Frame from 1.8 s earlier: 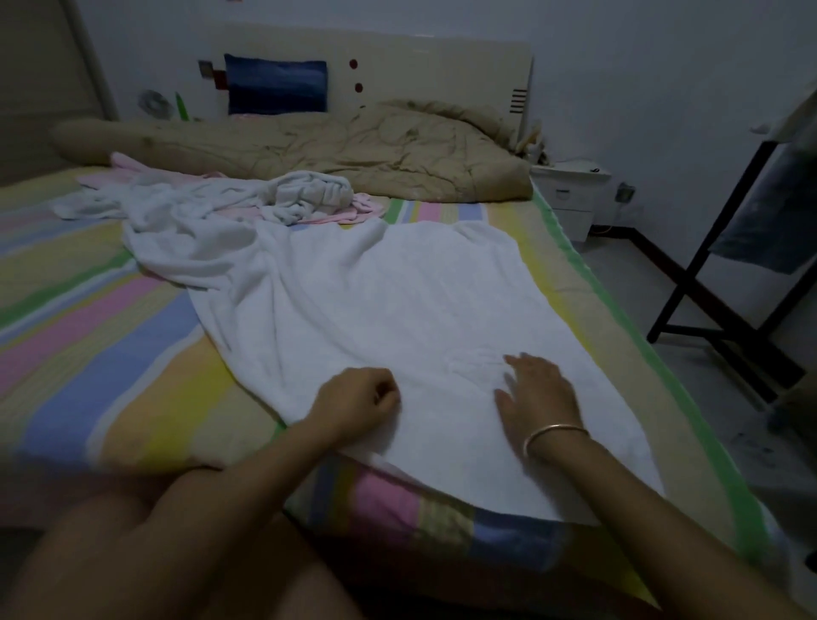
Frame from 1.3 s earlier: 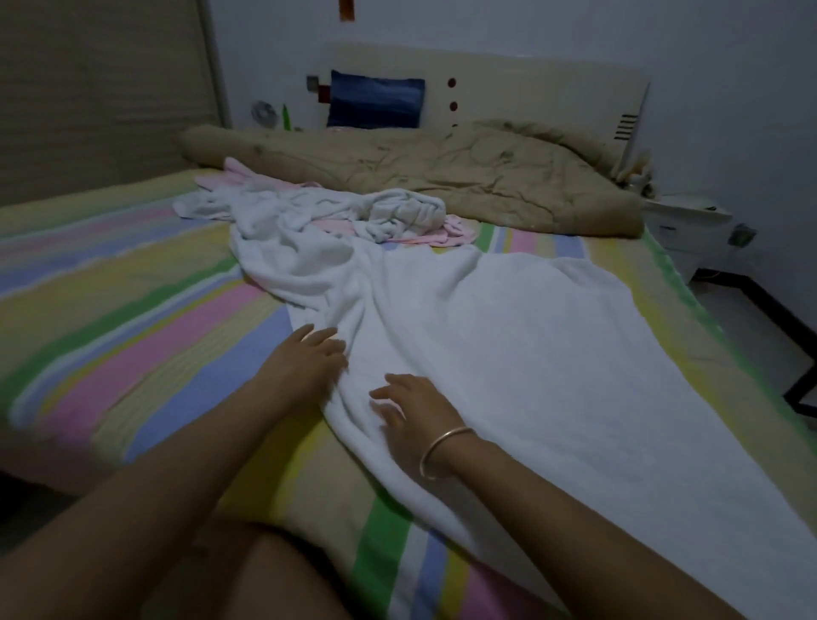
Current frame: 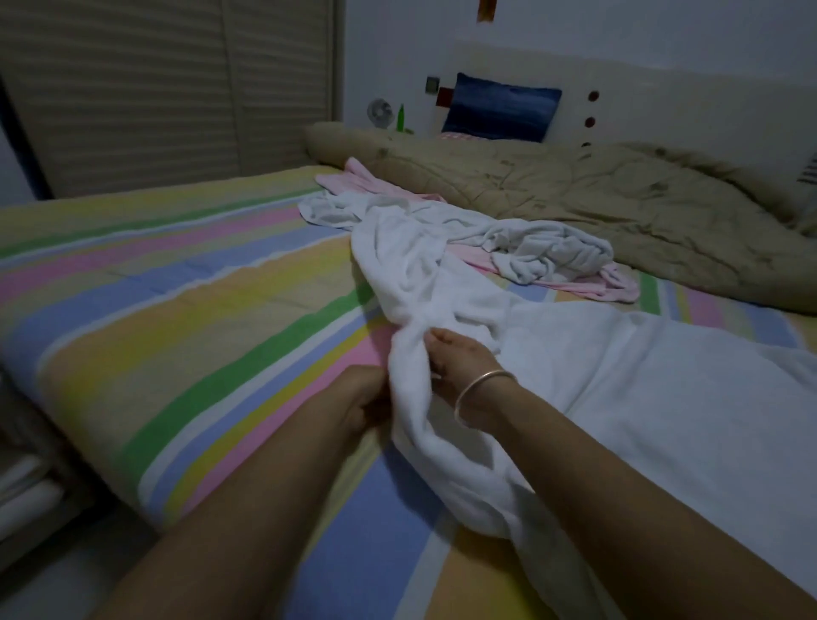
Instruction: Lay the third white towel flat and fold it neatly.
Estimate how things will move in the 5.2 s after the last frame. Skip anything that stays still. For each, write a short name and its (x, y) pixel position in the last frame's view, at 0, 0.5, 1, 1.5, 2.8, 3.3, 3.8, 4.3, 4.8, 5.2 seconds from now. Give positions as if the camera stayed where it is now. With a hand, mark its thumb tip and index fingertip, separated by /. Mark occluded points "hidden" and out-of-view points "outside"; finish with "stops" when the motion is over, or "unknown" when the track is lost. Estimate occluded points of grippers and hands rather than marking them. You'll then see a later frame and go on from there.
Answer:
white towel: (555, 377) (529, 341) (494, 388) (501, 405) (685, 582) outside (574, 385) (541, 349) (498, 357) (500, 329)
left hand: (394, 380)/(403, 381) (306, 273)/(357, 294) (177, 322)/(168, 354) (368, 449)/(348, 463) outside outside (665, 415)/(657, 398) (533, 294)/(535, 304) (495, 294)/(484, 288) (496, 239)/(479, 233)
right hand: (420, 334)/(408, 338) (412, 292)/(401, 293) (352, 380)/(361, 372) (406, 574)/(460, 545) outside outside (756, 466)/(756, 441) (639, 294)/(630, 300) (602, 336)/(585, 330) (578, 279)/(586, 267)

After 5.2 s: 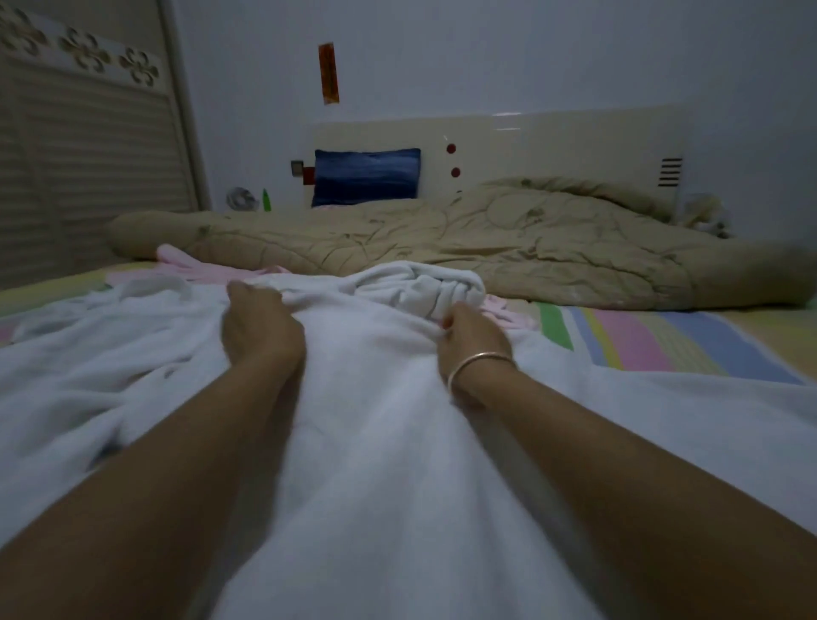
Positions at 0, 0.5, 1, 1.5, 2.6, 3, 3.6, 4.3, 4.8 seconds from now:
white towel: (345, 447) (359, 434) (482, 458) (452, 475) outside outside outside outside outside
left hand: (286, 305)/(263, 302) (522, 386)/(520, 370) (724, 485)/(692, 436) (738, 464)/(694, 428) unknown
right hand: (435, 337)/(446, 315) (592, 380)/(592, 363) outside outside unknown

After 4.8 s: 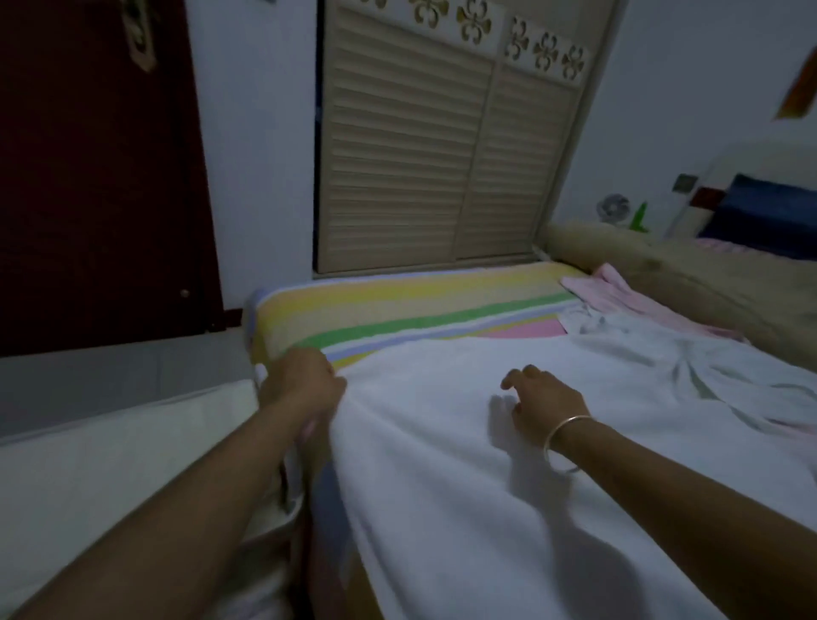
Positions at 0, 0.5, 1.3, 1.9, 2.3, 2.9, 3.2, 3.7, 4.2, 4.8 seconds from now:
white towel: (625, 428) (583, 400) (645, 446) (495, 407) (452, 417) (443, 425) (680, 566) (680, 566) (680, 566) (683, 505)
left hand: (339, 376)/(328, 379) (408, 417)/(391, 374) (477, 379)/(440, 384) (332, 286)/(326, 286) (324, 309)/(319, 314) (287, 325)/(292, 315) (378, 362)/(381, 339) (424, 459)/(424, 419) (661, 514)/(663, 490) (693, 414)/(691, 397)
right hand: (518, 395)/(503, 377) (444, 380)/(421, 336) (528, 380)/(506, 365) (446, 307)/(450, 301) (407, 315)/(411, 309) (372, 327)/(374, 303) (449, 402)/(460, 370) outside/(367, 606) outside/(724, 597) (786, 427)/(784, 427)

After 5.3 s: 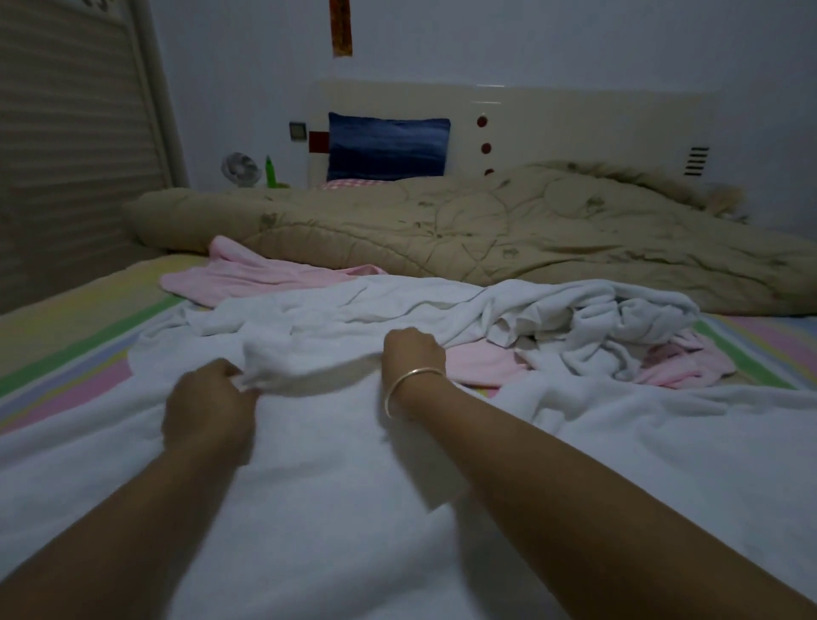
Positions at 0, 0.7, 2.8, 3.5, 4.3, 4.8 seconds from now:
white towel: (383, 473) (303, 461) (146, 444) (135, 481) (227, 547) outside
left hand: (252, 381)/(239, 379) (202, 379)/(177, 343) outside outside unknown
right hand: (400, 340)/(395, 339) (295, 360)/(300, 322) (86, 318)/(118, 261) (42, 389)/(60, 378) unknown

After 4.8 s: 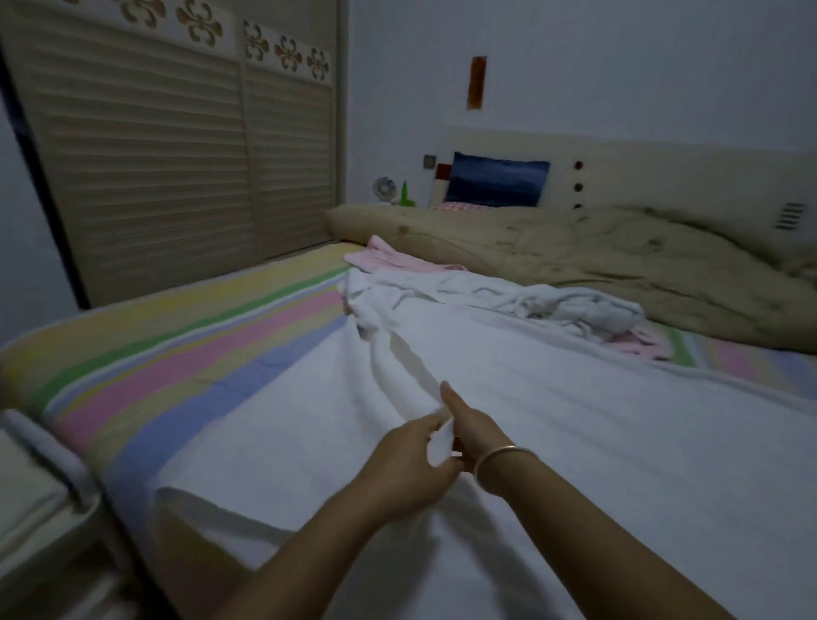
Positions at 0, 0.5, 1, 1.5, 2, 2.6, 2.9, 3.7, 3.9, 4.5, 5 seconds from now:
white towel: (485, 415) (754, 576) outside outside outside outside outside outside outside outside outside
left hand: (465, 449)/(463, 420) outside outside outside unknown
right hand: (440, 385)/(428, 417) outside outside outside outside outside unknown

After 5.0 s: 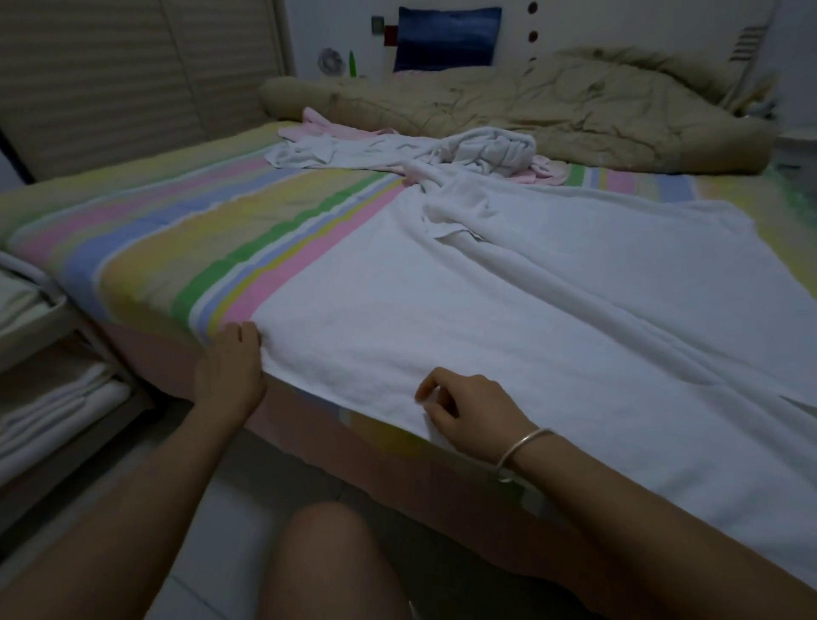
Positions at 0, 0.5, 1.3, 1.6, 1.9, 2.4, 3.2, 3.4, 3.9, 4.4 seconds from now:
white towel: (536, 320) (552, 324) (607, 323) (630, 335) (654, 344) (656, 346) (564, 307) (553, 294) (552, 254) (563, 249)
left hand: (237, 370)/(245, 352) (576, 401)/(552, 375) (755, 350)/(753, 352) (804, 366)/(803, 363) outside outside (539, 270)/(537, 272) (531, 253)/(530, 255) (620, 216)/(618, 181) (633, 227)/(624, 223)
right hand: (427, 400)/(419, 396) (710, 444)/(692, 431) outside outside outside outside (616, 300)/(609, 273) (586, 274)/(584, 266) (736, 255)/(749, 246) (652, 228)/(647, 220)

